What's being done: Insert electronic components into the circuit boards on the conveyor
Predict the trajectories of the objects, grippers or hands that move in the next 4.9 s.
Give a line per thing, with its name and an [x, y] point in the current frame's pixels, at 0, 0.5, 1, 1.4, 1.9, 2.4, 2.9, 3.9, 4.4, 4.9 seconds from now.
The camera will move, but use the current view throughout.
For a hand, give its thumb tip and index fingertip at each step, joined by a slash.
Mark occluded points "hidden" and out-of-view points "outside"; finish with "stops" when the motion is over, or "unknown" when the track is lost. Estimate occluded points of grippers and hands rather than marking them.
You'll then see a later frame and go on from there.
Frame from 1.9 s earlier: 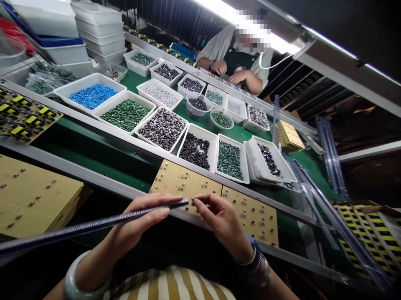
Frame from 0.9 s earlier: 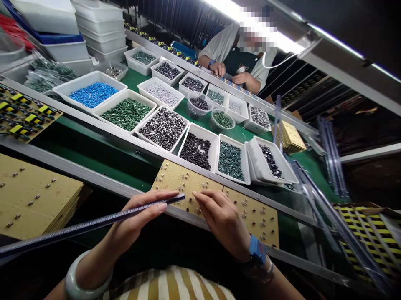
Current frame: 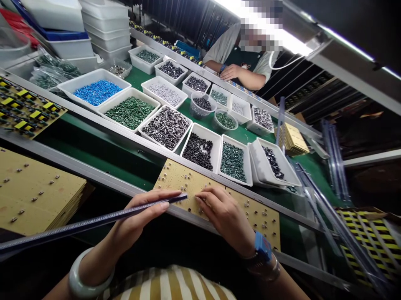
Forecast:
clear plastic tube of silver components: [94, 223] [96, 223] [100, 221] [103, 217] [103, 215] [99, 221] [86, 226] [80, 223] stops
left hand: [168, 202]/[178, 192] [167, 204]/[178, 194] [177, 217]/[191, 208] [166, 201]/[176, 190] [166, 200]/[176, 190] [166, 211]/[176, 199] [153, 202]/[164, 191] [153, 199]/[163, 188] [150, 201]/[162, 190] [147, 204]/[161, 192]
right hand: [199, 200]/[195, 198] [200, 206]/[194, 194] [196, 214]/[194, 215] [205, 188]/[201, 187] [204, 190]/[199, 183] [187, 205]/[185, 207] [182, 177]/[177, 173] [179, 176]/[176, 175] [182, 184]/[178, 175] [173, 195]/[169, 198]

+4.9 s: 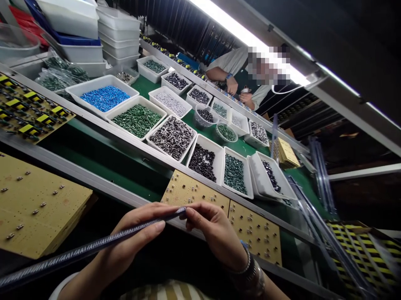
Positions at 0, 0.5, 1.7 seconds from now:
clear plastic tube of silver components: [94, 247] [83, 243] [74, 250]
left hand: [162, 222]/[178, 209] [155, 212]/[166, 201] [155, 221]/[167, 209]
right hand: [186, 211]/[180, 213] [186, 203]/[179, 197] [181, 214]/[176, 215]

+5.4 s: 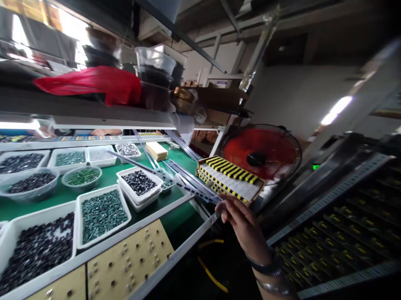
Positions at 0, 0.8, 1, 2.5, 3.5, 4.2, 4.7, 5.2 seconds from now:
clear plastic tube of black chips: [169, 179] hidden hidden hidden hidden hidden hidden outside
right hand: [229, 201]/[220, 197] [22, 275]/[52, 257] outside outside outside [84, 275]/[62, 275] [77, 286]/[66, 282] [115, 256]/[99, 252]

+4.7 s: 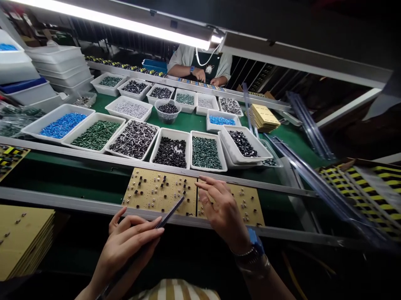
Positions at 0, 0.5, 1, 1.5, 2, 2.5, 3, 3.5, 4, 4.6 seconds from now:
clear plastic tube of black chips: [138, 252] [162, 241] [171, 243] [190, 237] [199, 241] [205, 242] [220, 238] [228, 240] outside hidden
left hand: [152, 231]/[164, 228] [186, 214]/[198, 211] [182, 229]/[195, 229] [210, 217]/[222, 216] [208, 224]/[222, 225] [215, 227]/[229, 229] [236, 226]/[248, 226] [232, 236]/[245, 236] unknown
right hand: [202, 192]/[195, 184] [222, 192]/[211, 180] [231, 197]/[219, 191] [247, 199]/[233, 182] [254, 204]/[242, 188] [258, 203]/[243, 200] [275, 209]/[263, 193] [275, 219]/[265, 206] outside [287, 214]/[282, 209]

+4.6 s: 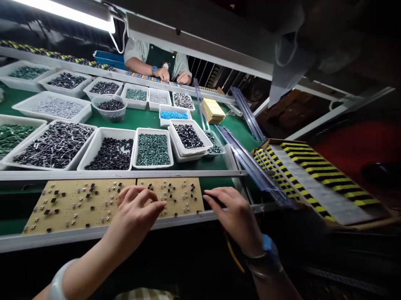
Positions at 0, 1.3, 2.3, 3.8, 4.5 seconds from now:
left hand: [157, 206]/[165, 204] [167, 212]/[173, 212] [165, 211]/[171, 210] [140, 201]/[145, 196] [142, 196]/[150, 193]
right hand: [214, 195]/[211, 191] [195, 208]/[192, 204] [195, 198]/[190, 195] [192, 186]/[188, 183] [172, 195]/[168, 193]

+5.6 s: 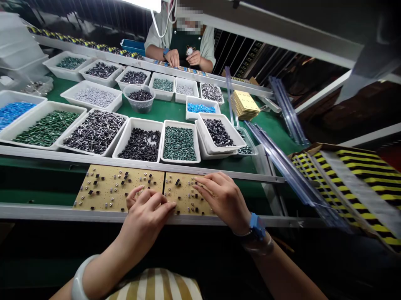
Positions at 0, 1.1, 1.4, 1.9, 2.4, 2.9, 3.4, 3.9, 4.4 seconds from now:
left hand: [171, 207]/[177, 206] [169, 207]/[175, 205] [168, 207]/[174, 205] [167, 208]/[175, 206] [167, 207]/[173, 207] [166, 207]/[174, 205] [116, 184]/[118, 181] [117, 185]/[118, 182] [113, 200]/[116, 192]
right hand: [195, 186]/[192, 180] [174, 194]/[176, 193] [175, 196]/[174, 191] [177, 182]/[174, 181] [180, 183]/[179, 175] [180, 184]/[176, 180] [150, 182]/[152, 181] [145, 204]/[145, 203] [142, 206]/[144, 204]

